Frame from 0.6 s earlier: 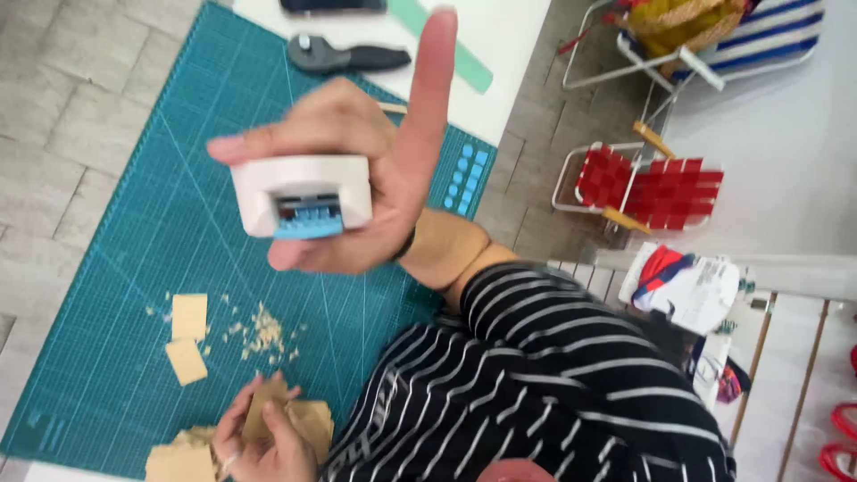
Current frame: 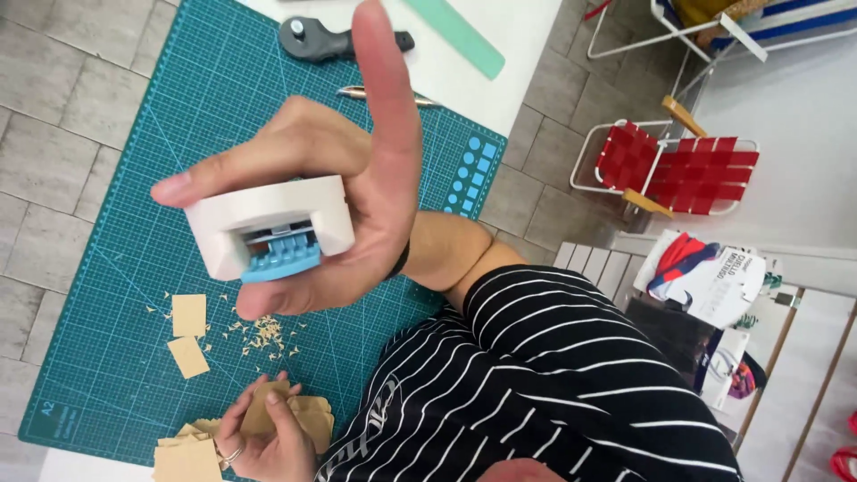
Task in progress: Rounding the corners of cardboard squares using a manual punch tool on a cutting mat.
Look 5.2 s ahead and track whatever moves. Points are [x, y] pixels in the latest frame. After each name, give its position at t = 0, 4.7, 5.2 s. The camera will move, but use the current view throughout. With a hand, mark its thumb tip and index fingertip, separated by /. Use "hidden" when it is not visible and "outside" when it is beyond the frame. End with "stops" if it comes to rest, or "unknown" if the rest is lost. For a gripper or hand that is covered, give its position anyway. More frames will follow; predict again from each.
tan cardboard square: [265, 407] hidden [167, 470]
left hand: [271, 393]/[246, 397] outside [224, 459]/outside
right hand: [250, 315]/[372, 21] [416, 77]/[338, 62] [268, 186]/[204, 198]

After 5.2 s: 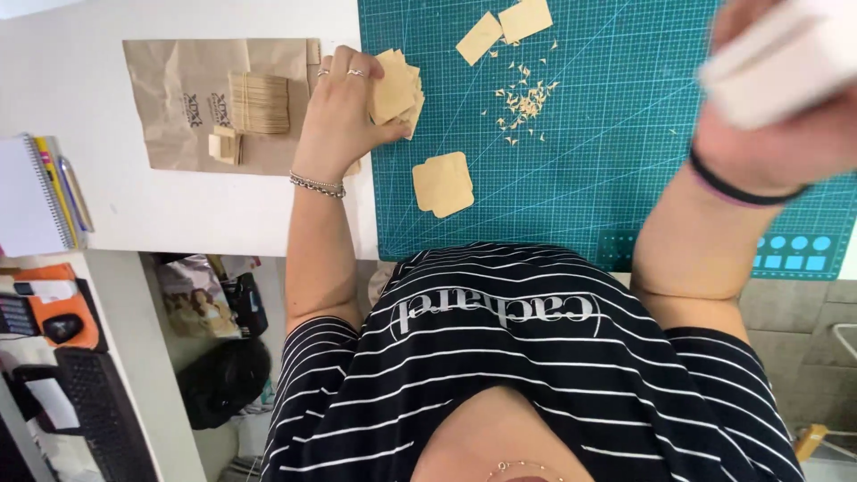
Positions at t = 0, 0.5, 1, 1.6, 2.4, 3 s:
white and blue corner punch: [783, 60] [520, 48] [533, 81] [534, 98] [529, 97] [536, 91]
tan cardboard square: [390, 87] [399, 97] [471, 85] [481, 107] [478, 102] [476, 96]
left hand: [406, 132]/[375, 79] [421, 121]/[380, 72] [473, 95]/[449, 77] [495, 109]/[481, 83] [478, 99]/[440, 107] [476, 96]/[454, 90]
right hand: outside [550, 4]/outside [565, 51]/[533, 38] [536, 72]/[534, 70] [535, 76]/[530, 70] [556, 59]/[536, 63]

